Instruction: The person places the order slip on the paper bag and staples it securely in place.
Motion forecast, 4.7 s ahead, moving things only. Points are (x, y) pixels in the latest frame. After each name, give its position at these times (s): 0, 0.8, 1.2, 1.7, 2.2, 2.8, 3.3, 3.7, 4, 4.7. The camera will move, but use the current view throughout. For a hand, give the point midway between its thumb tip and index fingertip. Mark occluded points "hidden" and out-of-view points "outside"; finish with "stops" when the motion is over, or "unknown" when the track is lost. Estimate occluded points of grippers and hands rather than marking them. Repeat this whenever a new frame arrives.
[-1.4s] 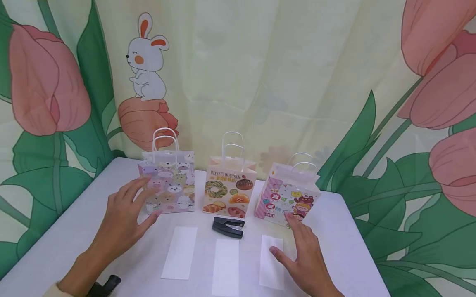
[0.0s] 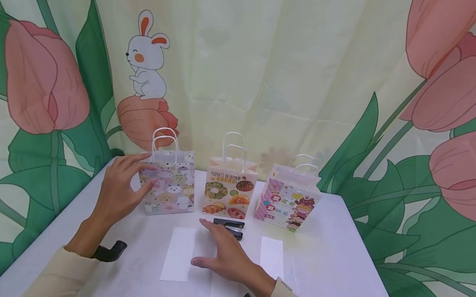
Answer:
white paper order slip: (178, 253) (178, 253) (179, 254) (183, 254) (184, 246) (181, 225) (178, 205) (172, 193) (170, 189) (165, 186)
right hand: (196, 240) (184, 248) (184, 248) (184, 250) (185, 241) (185, 218) (182, 197) (177, 186) (174, 181) (171, 176)

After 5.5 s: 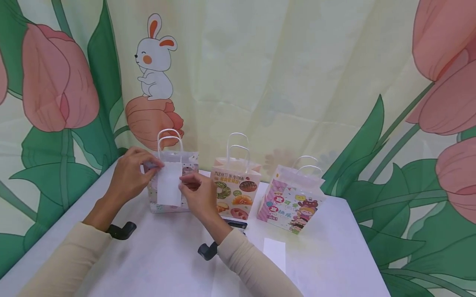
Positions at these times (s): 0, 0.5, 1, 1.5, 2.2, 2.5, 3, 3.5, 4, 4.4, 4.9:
black stapler: (238, 226) (238, 226) (238, 226) (238, 226) (229, 226) (230, 225) (229, 225) (221, 218) (208, 210) (198, 199) (185, 183)
right hand: (181, 181) (190, 196) (209, 211) (225, 219) (231, 226) (231, 229) (230, 231) (221, 224) (207, 219) (196, 207) (186, 191)

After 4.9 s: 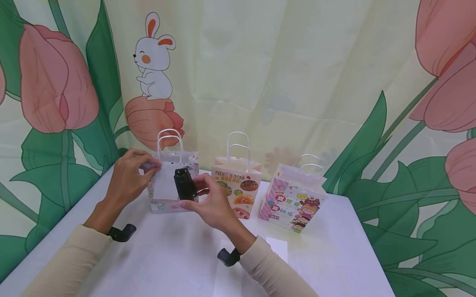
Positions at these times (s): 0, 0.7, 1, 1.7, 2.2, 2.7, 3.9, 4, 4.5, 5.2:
black stapler: (185, 185) (177, 164) (174, 156) (167, 156) (166, 160) (167, 158) (168, 156) (170, 156) (170, 155) (186, 153)
right hand: (186, 191) (176, 170) (173, 162) (168, 161) (166, 165) (167, 165) (169, 163) (170, 162) (170, 162) (182, 159)

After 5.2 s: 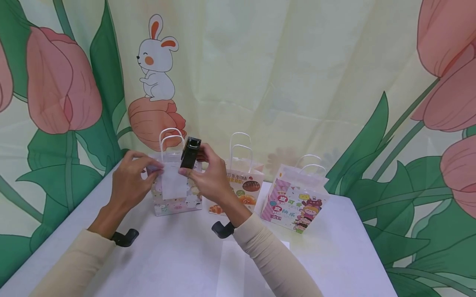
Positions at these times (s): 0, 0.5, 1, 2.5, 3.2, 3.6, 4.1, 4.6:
black stapler: (190, 153) (204, 166) (215, 178) (243, 211) (251, 221) (251, 226) (250, 229) (249, 231)
left hand: (160, 168) (159, 167) (161, 164) (216, 178) (228, 176) stops
right hand: (185, 159) (199, 173) (210, 184) (241, 214) (251, 224) (252, 230) stops

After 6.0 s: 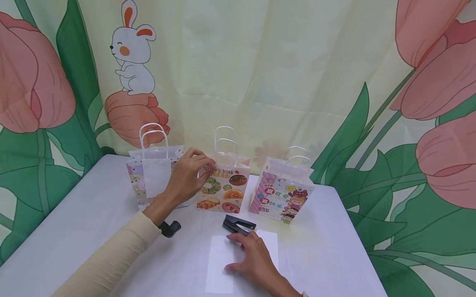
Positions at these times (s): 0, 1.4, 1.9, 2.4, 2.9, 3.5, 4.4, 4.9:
white paper order slip: (219, 264) (224, 257) (225, 249) (225, 228) (224, 210) (222, 196) (219, 189) (220, 186)
right hand: (228, 256) (230, 252) (230, 243) (233, 224) (232, 206) (229, 192) (226, 183) (231, 190)

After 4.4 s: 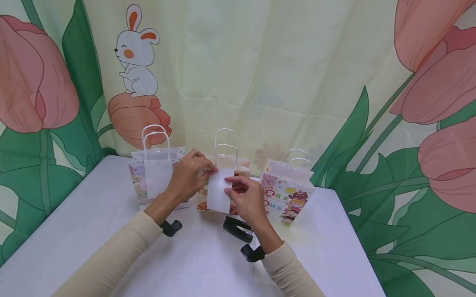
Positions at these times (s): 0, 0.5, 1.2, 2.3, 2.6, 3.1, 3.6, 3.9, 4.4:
black stapler: (237, 229) (237, 229) (237, 229) (237, 227) (237, 227) (237, 220) (235, 209) (234, 200) (233, 188)
right hand: (227, 184) (231, 191) (237, 212) (238, 231) (239, 234) (238, 225) (234, 214) (232, 205) (230, 192)

